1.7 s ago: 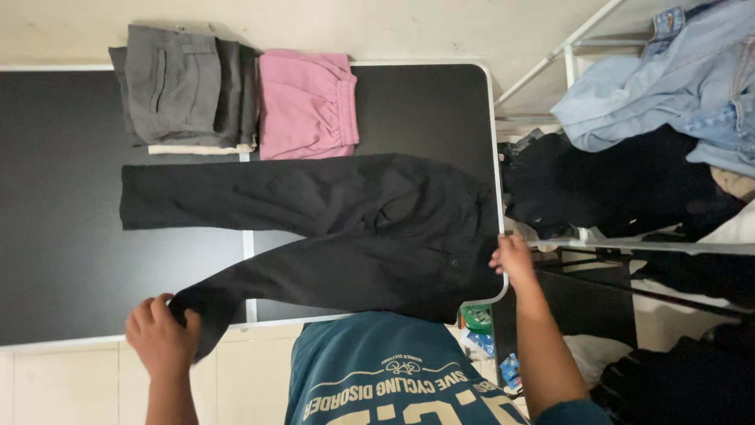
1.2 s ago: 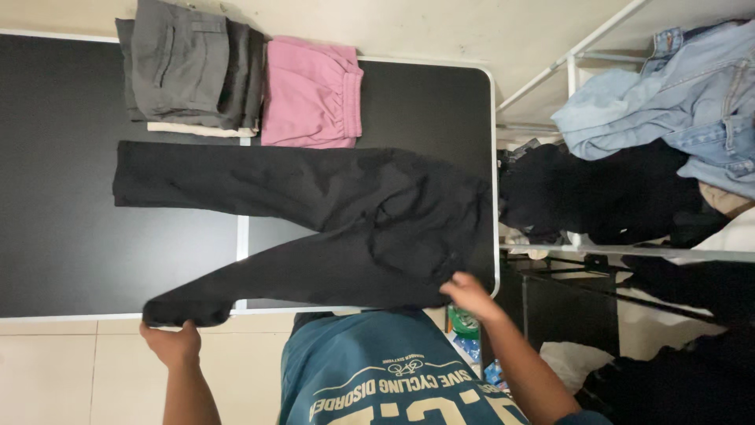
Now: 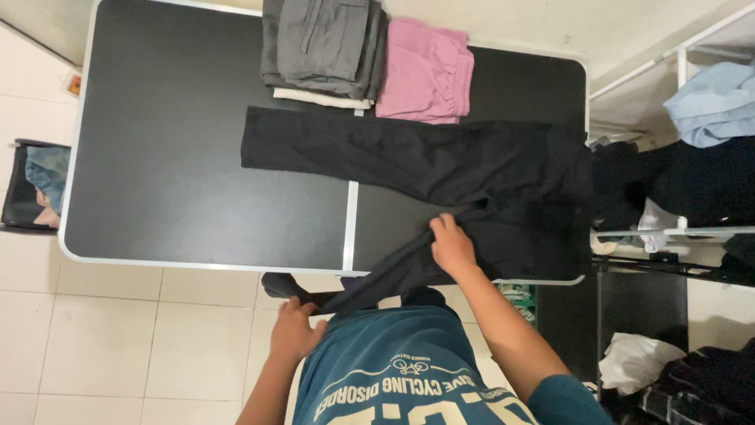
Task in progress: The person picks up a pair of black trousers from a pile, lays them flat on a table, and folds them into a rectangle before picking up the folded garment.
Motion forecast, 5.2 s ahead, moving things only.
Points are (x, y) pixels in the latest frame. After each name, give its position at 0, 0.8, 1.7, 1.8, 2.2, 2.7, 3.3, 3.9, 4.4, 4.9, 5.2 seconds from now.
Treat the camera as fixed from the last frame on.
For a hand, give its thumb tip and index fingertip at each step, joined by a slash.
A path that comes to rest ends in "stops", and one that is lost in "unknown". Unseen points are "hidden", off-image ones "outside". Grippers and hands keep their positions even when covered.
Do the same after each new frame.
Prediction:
black trousers: (442, 189) (445, 183) (437, 187) (435, 190) (430, 188) (427, 188) (429, 192) (431, 193) (429, 188) (422, 194) (412, 192)
left hand: (321, 321)/(315, 305) (278, 234)/(260, 220) (264, 235)/(252, 238) (278, 222)/(256, 218) (307, 202)/(292, 189) (284, 197)/(270, 188) (234, 229)/(237, 234) (242, 233)/(229, 230) (235, 194)/(227, 193) (274, 229)/(243, 198) (270, 218)/(246, 189)
right hand: (434, 241)/(432, 229) (458, 227)/(466, 215) (510, 224)/(519, 218) (510, 231)/(517, 230) (483, 254)/(479, 257) (502, 259)/(487, 263) (524, 267)/(513, 267) (513, 245)/(512, 245) (502, 200)/(514, 203) (483, 261)/(515, 244) (540, 254)/(548, 251)

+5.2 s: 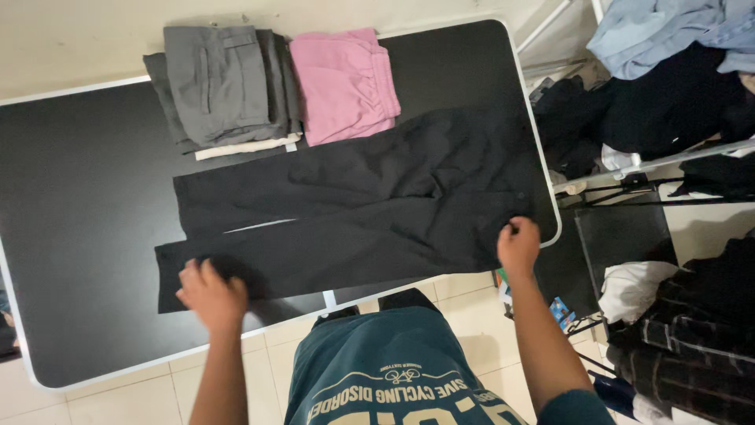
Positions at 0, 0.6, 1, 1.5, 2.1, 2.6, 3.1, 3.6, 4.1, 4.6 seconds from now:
black trousers: (368, 207) (381, 206) (380, 207) (386, 205) (362, 218) (367, 223) (366, 224) (365, 221) (370, 214) (375, 218)
left hand: (237, 280)/(203, 261) (368, 286)/(325, 247) (372, 290)/(327, 249) (271, 246)/(263, 233) (229, 247)/(217, 244) (396, 189)/(386, 163) (320, 196)/(293, 179) (217, 214)/(180, 213) (350, 228)/(347, 207) (424, 229)/(417, 203)
right hand: (509, 224)/(515, 218) (527, 187)/(542, 184) (480, 235)/(484, 210) (449, 192)/(447, 183) (436, 205)/(435, 200) (406, 180)/(399, 157) (470, 150)/(476, 122) (472, 149)/(479, 122) (454, 190)/(445, 178) (448, 216)/(441, 196)

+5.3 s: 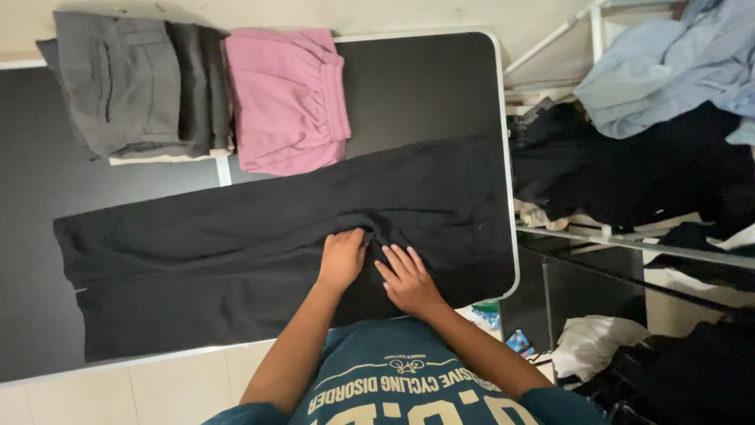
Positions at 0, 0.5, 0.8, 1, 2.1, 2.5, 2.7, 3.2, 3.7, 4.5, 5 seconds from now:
black trousers: (307, 250) (298, 249) (295, 251) (301, 247) (304, 235) (304, 234) (306, 234) (298, 244) (305, 247) (302, 242) (315, 242)
left hand: (367, 246)/(363, 238) (368, 287)/(368, 269) (363, 292)/(358, 261) (375, 291)/(376, 261) (283, 305)/(267, 270) (298, 302)/(292, 267) (302, 314)/(294, 267) (335, 291)/(333, 265) (351, 306)/(343, 259) (355, 242)/(359, 229) (305, 249)/(302, 231)
right hand: (387, 282)/(379, 261) (481, 251)/(497, 247) (452, 255)/(452, 251) (384, 280)/(378, 264) (367, 309)/(361, 298) (418, 296)/(416, 297) (425, 287)/(422, 290) (405, 278)/(410, 264) (414, 272)/(416, 242) (452, 230)/(450, 202) (471, 224)/(477, 203)

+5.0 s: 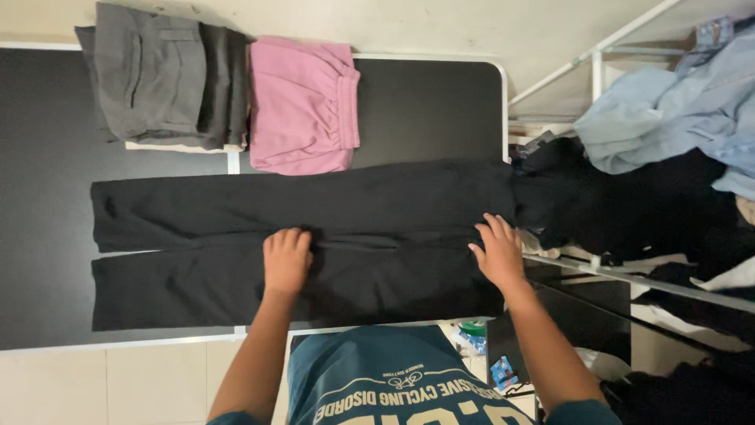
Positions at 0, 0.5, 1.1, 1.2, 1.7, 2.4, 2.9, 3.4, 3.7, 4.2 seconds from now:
black trousers: (319, 246) (314, 243) (311, 256) (309, 263) (321, 278) (319, 278) (305, 253) (294, 249) (270, 248) (258, 243)
left hand: (308, 251)/(307, 233) (244, 200)/(241, 172) (199, 228)/(195, 217) (188, 251)/(181, 233) (204, 332)/(188, 315) (193, 325)/(164, 306) (160, 313)/(140, 296) (164, 303)/(165, 288) (103, 295)/(108, 279) (95, 271)/(91, 256)
right hand: (471, 244)/(479, 224) (469, 182)/(463, 150) (481, 195)/(485, 184) (489, 211)/(494, 195) (491, 302)/(502, 277) (424, 312)/(437, 283) (410, 269)/(422, 238) (273, 290)/(262, 270) (248, 276)/(248, 265) (216, 252)/(216, 242)

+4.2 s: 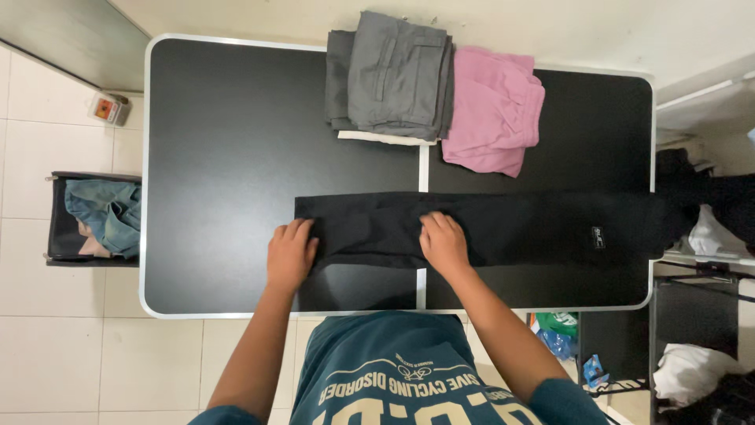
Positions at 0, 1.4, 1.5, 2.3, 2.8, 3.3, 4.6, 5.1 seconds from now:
black trousers: (472, 228) (464, 220) (466, 220) (472, 222) (462, 227) (467, 224) (456, 222) (498, 221)
left hand: (312, 239)/(310, 225) (302, 195)/(278, 175) (304, 194)/(282, 174) (363, 230)/(352, 192) (391, 198)/(389, 185) (484, 237)/(489, 217) (545, 255)/(555, 220) (577, 241)/(566, 219)
right hand: (422, 232)/(422, 223) (388, 234)/(388, 227) (394, 221)/(395, 208) (407, 242)/(414, 215) (485, 202)/(490, 198) (503, 228)/(511, 204) (624, 254)/(617, 257) (654, 249)/(660, 242)

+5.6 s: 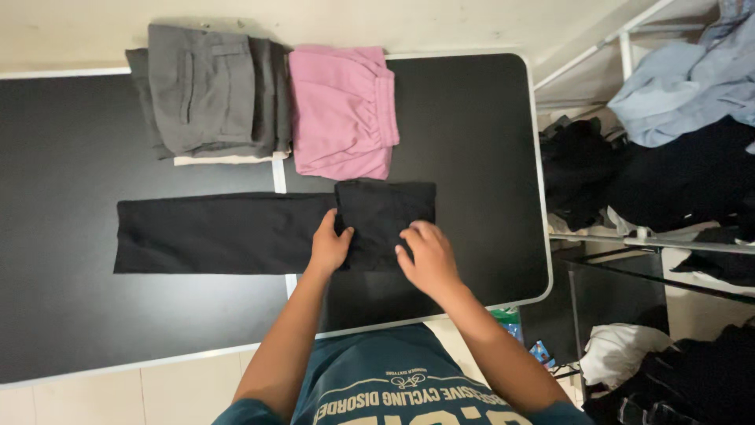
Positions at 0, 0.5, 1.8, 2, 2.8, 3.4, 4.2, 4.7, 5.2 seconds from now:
black trousers: (289, 231) (285, 233) (309, 239) (312, 239) (319, 241) (318, 241) (279, 257) (240, 260) (249, 256)
left hand: (352, 226)/(337, 206) (373, 239)/(359, 211) (362, 241)/(351, 221) (318, 236)/(305, 219) (305, 251)/(295, 223) (305, 249)/(293, 226) (282, 239)/(292, 240) (207, 274)/(194, 258) (258, 296)/(235, 232)
right hand: (397, 249)/(402, 232) (414, 231)/(438, 222) (377, 252)/(379, 235) (378, 242)/(392, 220) (393, 235)/(412, 224) (397, 232)/(404, 225) (291, 258)/(292, 244) (255, 277)/(247, 237) (252, 275)/(248, 231)

